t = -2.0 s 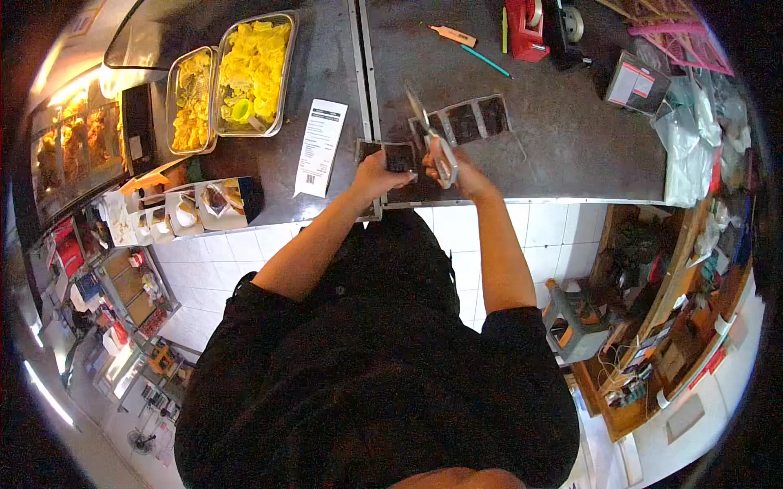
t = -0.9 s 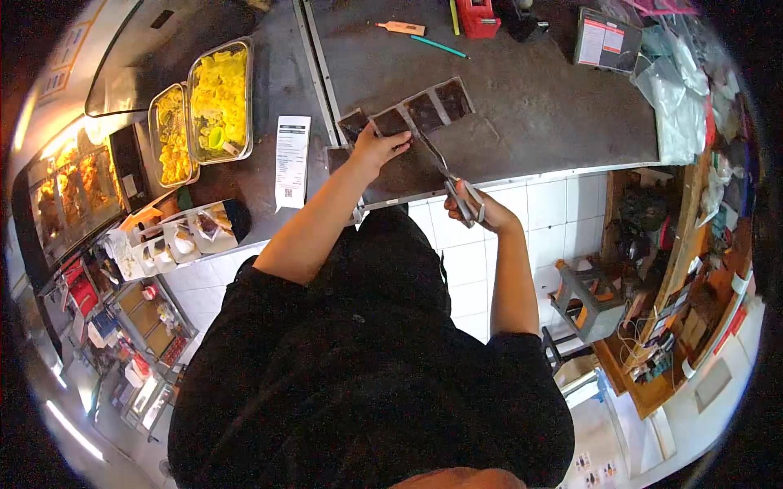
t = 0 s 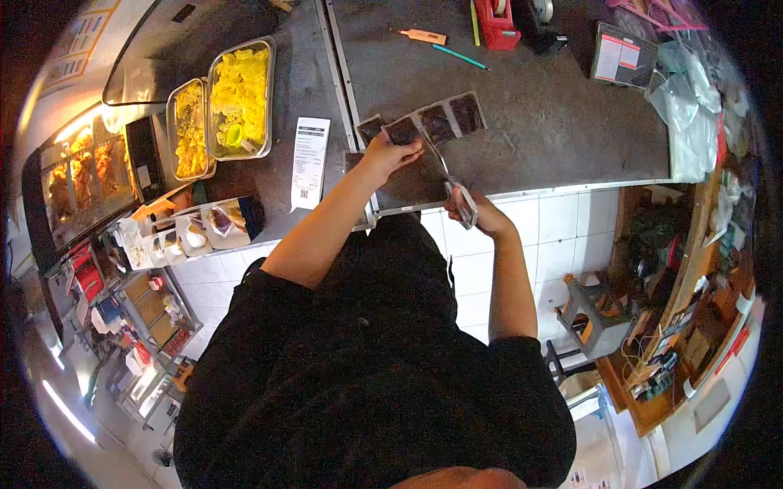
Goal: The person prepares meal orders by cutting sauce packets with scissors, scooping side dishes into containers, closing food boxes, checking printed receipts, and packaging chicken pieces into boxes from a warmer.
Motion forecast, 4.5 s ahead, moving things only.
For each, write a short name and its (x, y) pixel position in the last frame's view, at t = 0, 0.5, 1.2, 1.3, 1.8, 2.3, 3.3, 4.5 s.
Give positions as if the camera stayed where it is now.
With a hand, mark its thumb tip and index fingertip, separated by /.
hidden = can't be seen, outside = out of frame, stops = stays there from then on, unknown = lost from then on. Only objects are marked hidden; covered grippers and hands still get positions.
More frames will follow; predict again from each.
grey-handled scissors: (451, 185) (444, 175) (421, 143) (421, 141) (473, 191) (483, 196) (471, 193) (453, 189)
dark sauce packet: (403, 132) (399, 132) (401, 144) (396, 143) (391, 134) (386, 124) stops
dark sauce packet: (437, 122) (432, 122) (425, 118) (425, 118) (427, 115) (441, 116) (424, 128) (419, 148)
dark sauce packet: (466, 112) (461, 112) (453, 109) (453, 109) (454, 110) (463, 109) (450, 121) (447, 143)
left hand: (419, 144)/(412, 131) (418, 148)/(408, 135) (414, 164)/(411, 144) (412, 160)/(402, 140) (430, 130)/(414, 106) (445, 135)/(438, 117) (428, 128)/(432, 112) (431, 161)/(433, 131)
right hand: (454, 185)/(447, 202) (442, 174)/(438, 194) (423, 145)/(422, 163) (425, 143)/(421, 160) (474, 192)/(468, 209) (489, 203)/(479, 221) (480, 209)/(470, 220) (451, 203)/(444, 204)

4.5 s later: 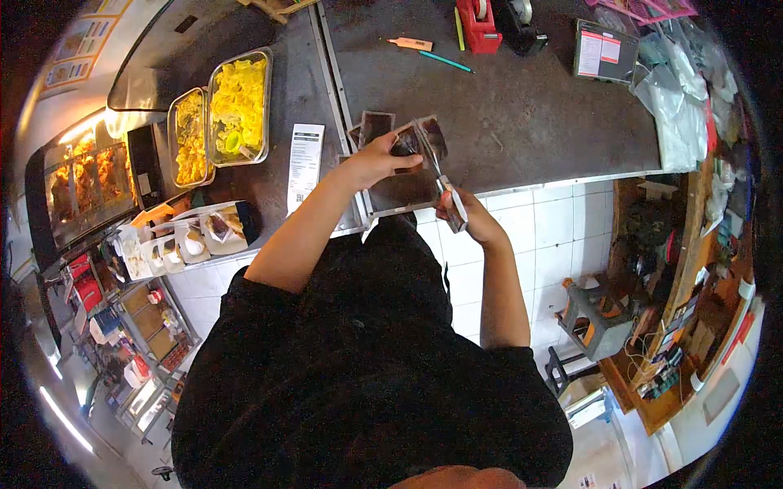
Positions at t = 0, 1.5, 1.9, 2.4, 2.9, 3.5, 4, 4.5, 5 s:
grey-handled scissors: (443, 186) (460, 60) stops
dark sauce packet: hidden hidden (372, 166) (271, 185) (125, 282) (133, 259) (151, 229) stops
dark sauce packet: (407, 145) (363, 134) hidden hidden hidden hidden hidden hidden hidden
dark sauce packet: (433, 138) (380, 128) outside hidden hidden hidden hidden hidden hidden
left hand: (419, 157)/(421, 130) (375, 146)/(367, 123) (347, 168)/(325, 142) (218, 231)/(215, 216) (108, 298)/(109, 296) (105, 281)/(103, 278) (110, 258)/(91, 272) (218, 309)/(230, 316) (218, 303)/(227, 307)
right hand: (440, 196)/(434, 200) (373, 132)/(378, 120) outside (343, 55)/(354, 47) (333, 191)/(342, 183) (264, 248)/(274, 240) (264, 270)/(272, 263) (258, 265)/(267, 264) (260, 278)/(261, 284)

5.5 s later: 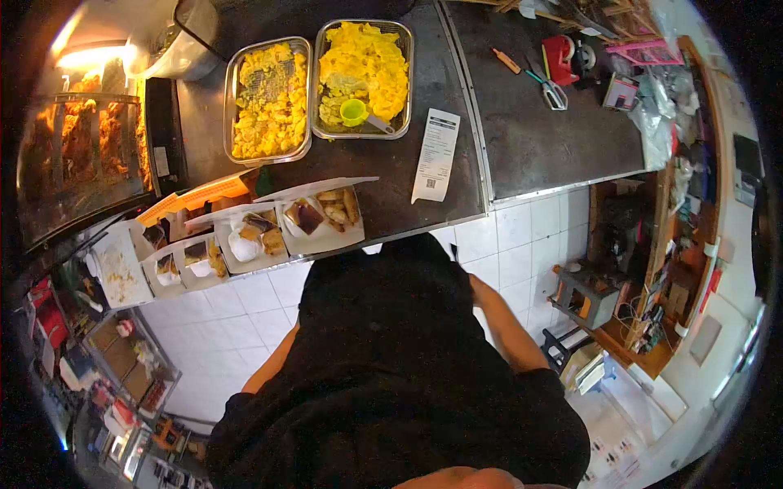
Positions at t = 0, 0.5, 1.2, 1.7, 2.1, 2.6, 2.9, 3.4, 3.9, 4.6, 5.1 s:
bunch of clear seaweed packets: hidden hidden hidden hidden (99, 40) (354, 309) (275, 335) (203, 340) (188, 347) (171, 347) (163, 342)
clear seaweed packet: hidden hidden hidden hidden hidden hidden (338, 249) (310, 214) stops
clear seaweed packet: hidden hidden hidden hidden hidden hidden hidden (265, 239) (246, 233) stops
left hand: (304, 304)/(307, 308) (197, 154)/(205, 139) (169, 29)/(166, 16) (171, 35)/(167, 31) (95, 37)/(101, 38) (332, 313)/(332, 307) (254, 334)/(261, 322) (185, 335)/(193, 326) (174, 338)/(186, 328) (155, 342)/(154, 323) (142, 334)/(140, 314)
right hand: (452, 271)/(442, 277) (514, 140)/(513, 135) (375, 99)/(380, 94) (504, 231)/(501, 231) (484, 194)/(478, 189) (353, 292)/(342, 281) (301, 230)/(303, 237) (231, 264)/(230, 250) (175, 321)/(173, 314) (132, 314)/(131, 304) (119, 301)/(120, 295)

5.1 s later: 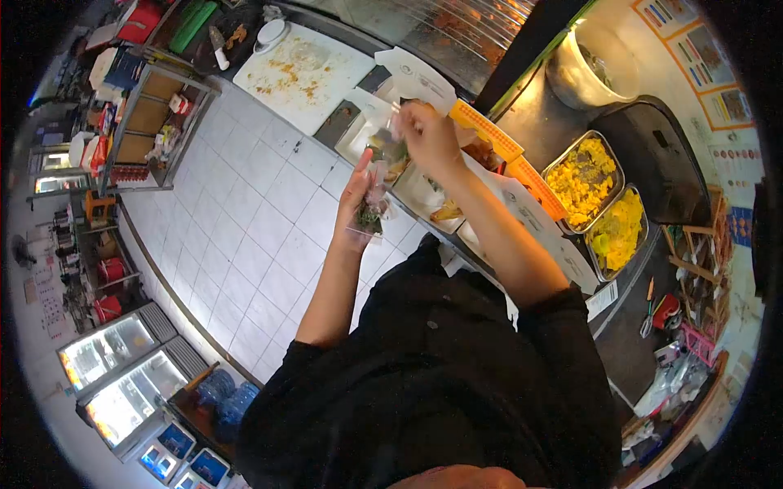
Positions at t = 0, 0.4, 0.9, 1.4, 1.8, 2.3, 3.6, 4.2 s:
green measuring scoop: (601, 244) (601, 244) (601, 244) (600, 243) (610, 238) (613, 221) (615, 249) (568, 272)
bunch of clear seaweed packets: (369, 210) (450, 190) hidden hidden hidden hidden hidden hidden
clear seaweed packet: (389, 142) (437, 103) hidden hidden hidden hidden hidden hidden
left hand: (364, 176)/(372, 154) (433, 145)/(447, 146) (651, 74)/(637, 39) (599, 300)/(592, 282) (624, 280)/(624, 254) (603, 224)/(606, 239) (616, 302)/(624, 279) (588, 254)/(589, 248)
right hand: (395, 120)/(401, 119) (503, 150)/(497, 142) (626, 302)/(623, 301) (607, 269)/(610, 270) (616, 262)/(615, 259) (603, 235)/(603, 235) (627, 271)/(619, 266) (576, 301)/(578, 293)

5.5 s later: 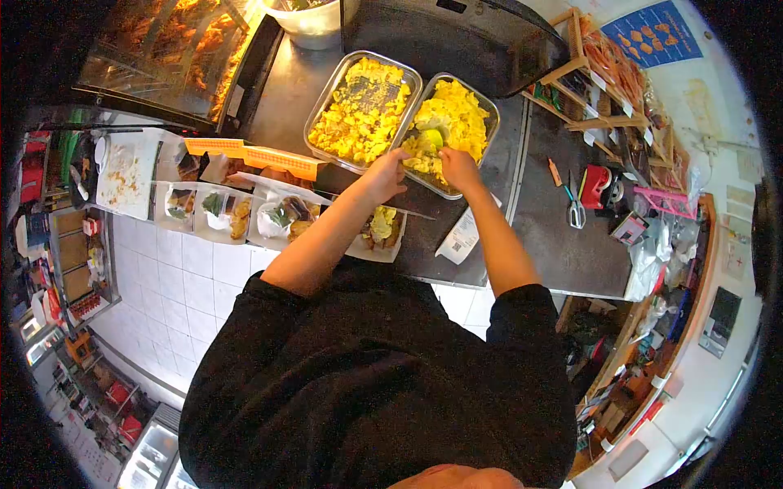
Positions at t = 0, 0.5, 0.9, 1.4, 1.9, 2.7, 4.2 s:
green measuring scoop: (429, 141) (441, 147) (292, 228) (454, 128) (439, 125) (428, 138) (222, 224)
left hand: (408, 154)/(409, 158) (359, 143)/(369, 128) (239, 238)/(233, 229) (347, 172)/(345, 153) (402, 146)/(403, 152) (395, 143)/(395, 160) (205, 240)/(218, 232)
right hand: (440, 154)/(442, 155) (461, 170)/(451, 168) (313, 242)/(317, 242) (447, 151)/(450, 144) (426, 156)/(426, 156) (422, 165)/(422, 165) (244, 233)/(235, 225)

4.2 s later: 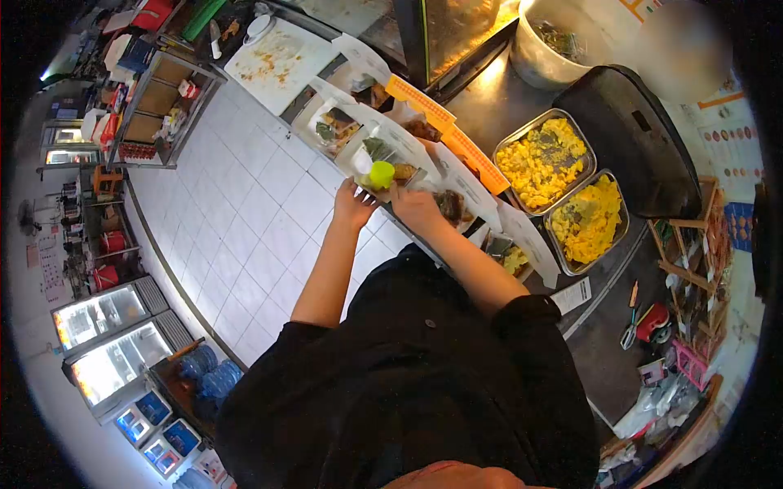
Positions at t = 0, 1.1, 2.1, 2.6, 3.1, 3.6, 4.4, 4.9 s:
green measuring scoop: (382, 174) (581, 208) (552, 209) (334, 136) (536, 177) (590, 197) (573, 190) (571, 216)
left hand: (351, 176)/(362, 176) (567, 203)/(578, 209) (344, 192)/(345, 184) (304, 138)/(322, 138) (351, 134)/(339, 110) (564, 209)/(564, 213) (557, 195)/(551, 206) (564, 201)/(570, 215)
right hand: (400, 196)/(394, 183) (566, 229)/(565, 227) (569, 230)/(562, 226) (346, 157)/(346, 146) (549, 216)/(543, 225) (571, 211)/(579, 208) (547, 197)/(550, 196) (557, 239)/(556, 237)

